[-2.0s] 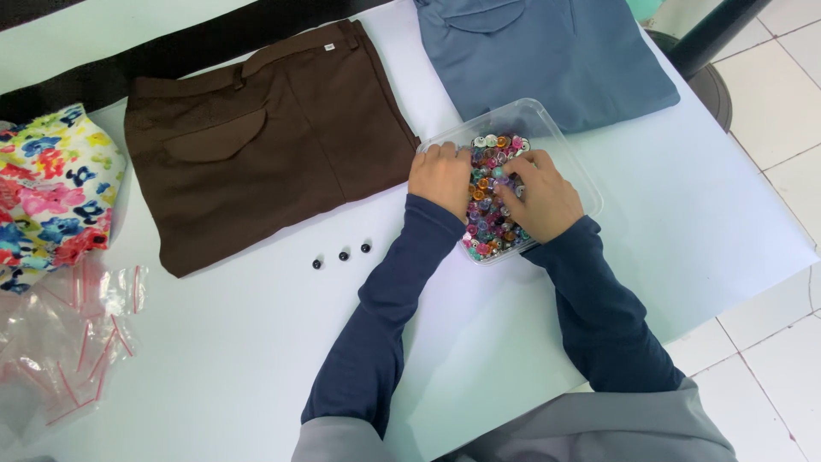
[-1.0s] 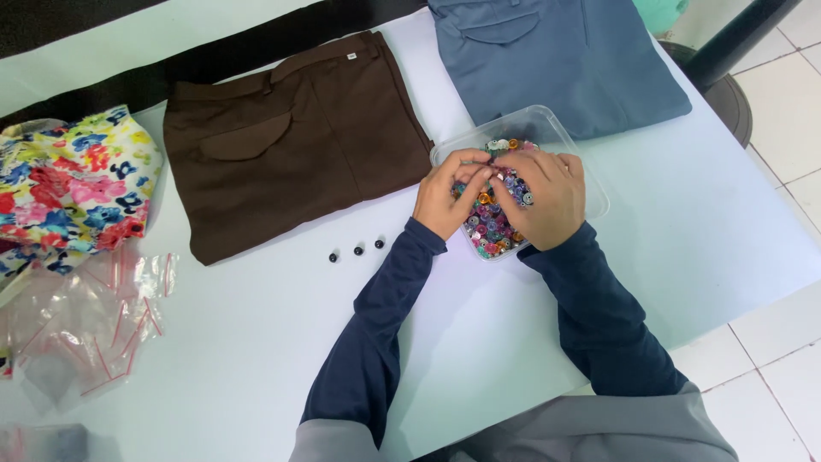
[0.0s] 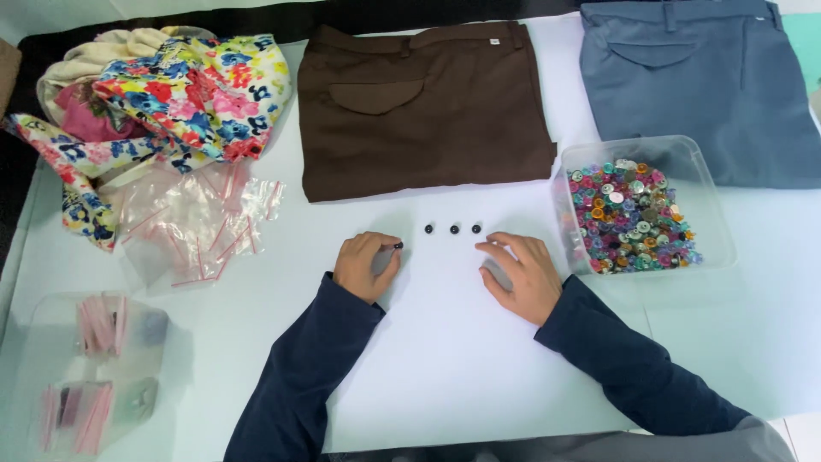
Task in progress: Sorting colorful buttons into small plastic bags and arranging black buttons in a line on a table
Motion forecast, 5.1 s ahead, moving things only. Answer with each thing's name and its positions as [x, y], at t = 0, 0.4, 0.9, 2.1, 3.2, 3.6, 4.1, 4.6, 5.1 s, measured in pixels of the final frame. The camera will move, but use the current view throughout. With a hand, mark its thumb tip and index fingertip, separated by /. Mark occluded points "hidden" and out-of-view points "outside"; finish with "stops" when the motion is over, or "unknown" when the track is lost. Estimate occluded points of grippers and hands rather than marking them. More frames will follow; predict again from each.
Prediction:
black button: [398, 245] [407, 229] [408, 235] hidden [408, 233] stops
black button: hidden hidden hidden hidden hidden [630, 200] [606, 216] [403, 250] [392, 225]
left hand: [399, 253]/[398, 244] [406, 236]/[408, 225] [405, 242]/[409, 231] [411, 248]/[419, 228] [598, 219]/[591, 226] [630, 204]/[613, 207] [616, 226]/[610, 202] [402, 250]/[409, 243] [395, 230]/[391, 226]
right hand: [483, 269]/[478, 247] [466, 242]/[464, 210] [477, 237]/[471, 225] [481, 261]/[477, 250] [618, 226]/[609, 221] [637, 204]/[632, 193] [624, 221]/[619, 212] [522, 266]/[507, 269] [470, 230]/[466, 213]

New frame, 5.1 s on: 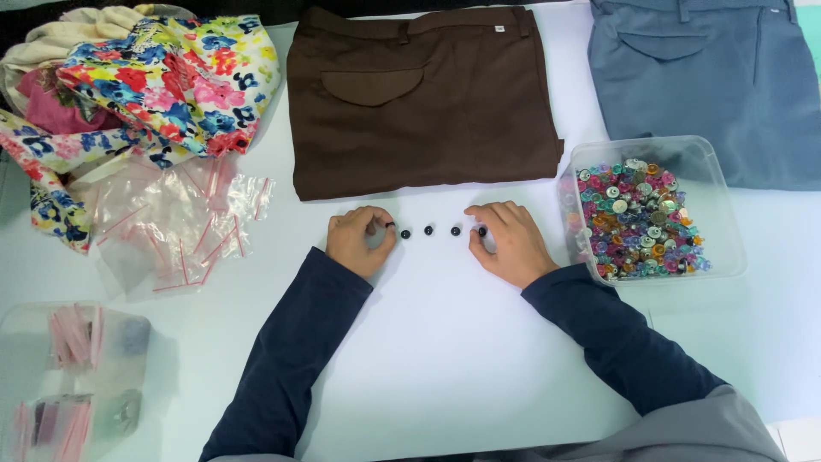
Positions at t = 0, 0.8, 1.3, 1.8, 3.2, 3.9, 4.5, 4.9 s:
black button: hidden hidden hidden hidden hidden hidden [634, 186] [509, 261]
left hand: [391, 230]/[387, 226] [391, 241]/[392, 233] [408, 238]/[401, 230] [426, 254]/[423, 231] [598, 202]/[595, 203] [616, 203]/[608, 191] [635, 194]/[630, 185] [511, 271]/[503, 259]
right hand: [471, 231]/[467, 214] [467, 237]/[468, 219] [454, 234]/[454, 224] [464, 274]/[459, 258] [619, 208]/[622, 198] [601, 229]/[618, 224] [634, 188]/[638, 175] [511, 265]/[513, 256]

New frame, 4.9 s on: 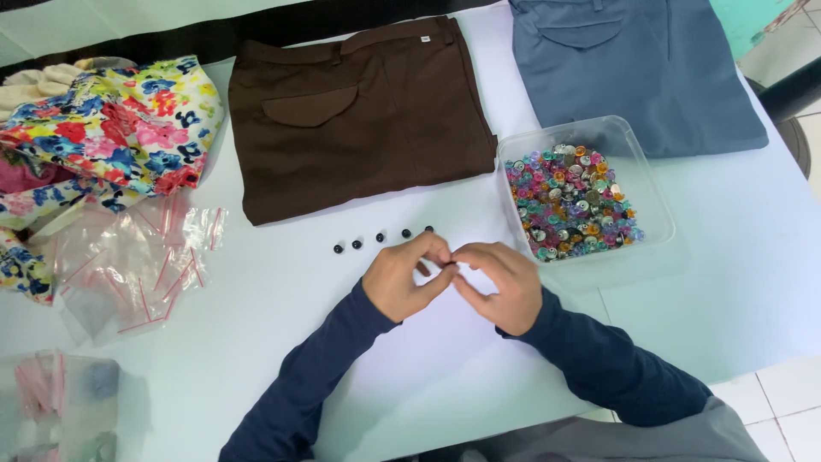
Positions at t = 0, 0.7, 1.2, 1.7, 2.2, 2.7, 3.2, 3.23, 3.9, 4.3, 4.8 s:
black button: [453, 263] [412, 262] stops
black button: hidden hidden hidden hidden hidden hidden hidden hidden [573, 188] [511, 233] [381, 279]
left hand: [454, 272]/[444, 262] [409, 268]/[409, 258] [426, 279]/[428, 268] [578, 250]/[576, 239] [548, 225]/[547, 239] [560, 212]/[564, 198] [566, 221]/[563, 203] [566, 221]/[563, 204] [569, 210]/[572, 189] [510, 241]/[508, 236] [382, 288]/[378, 279]
right hand: [453, 266]/[450, 258] [418, 264]/[419, 257] [442, 265]/[440, 256] [590, 242]/[587, 235] [555, 251]/[570, 229] [580, 199]/[576, 175] [582, 204]/[577, 172] [583, 205]/[576, 172] [574, 186]/[574, 181] [508, 242]/[513, 225] [422, 288]/[418, 264]

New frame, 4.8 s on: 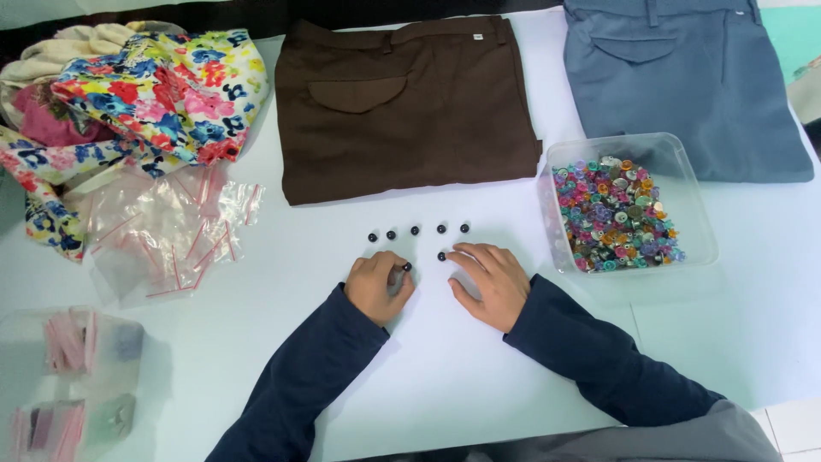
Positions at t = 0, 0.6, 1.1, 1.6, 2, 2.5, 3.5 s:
left hand: [407, 276]/[403, 267] [417, 263]/[407, 256] [390, 249]/[379, 228] [374, 246]/[372, 235] [393, 243]/[387, 232] [404, 245]/[394, 226] [416, 253]/[409, 250]
right hand: [450, 279]/[447, 256] [434, 258]/[429, 249] [465, 236]/[465, 211] [468, 233]/[468, 221] [440, 234]/[441, 223] [431, 237]/[429, 225] [429, 252]/[439, 246]

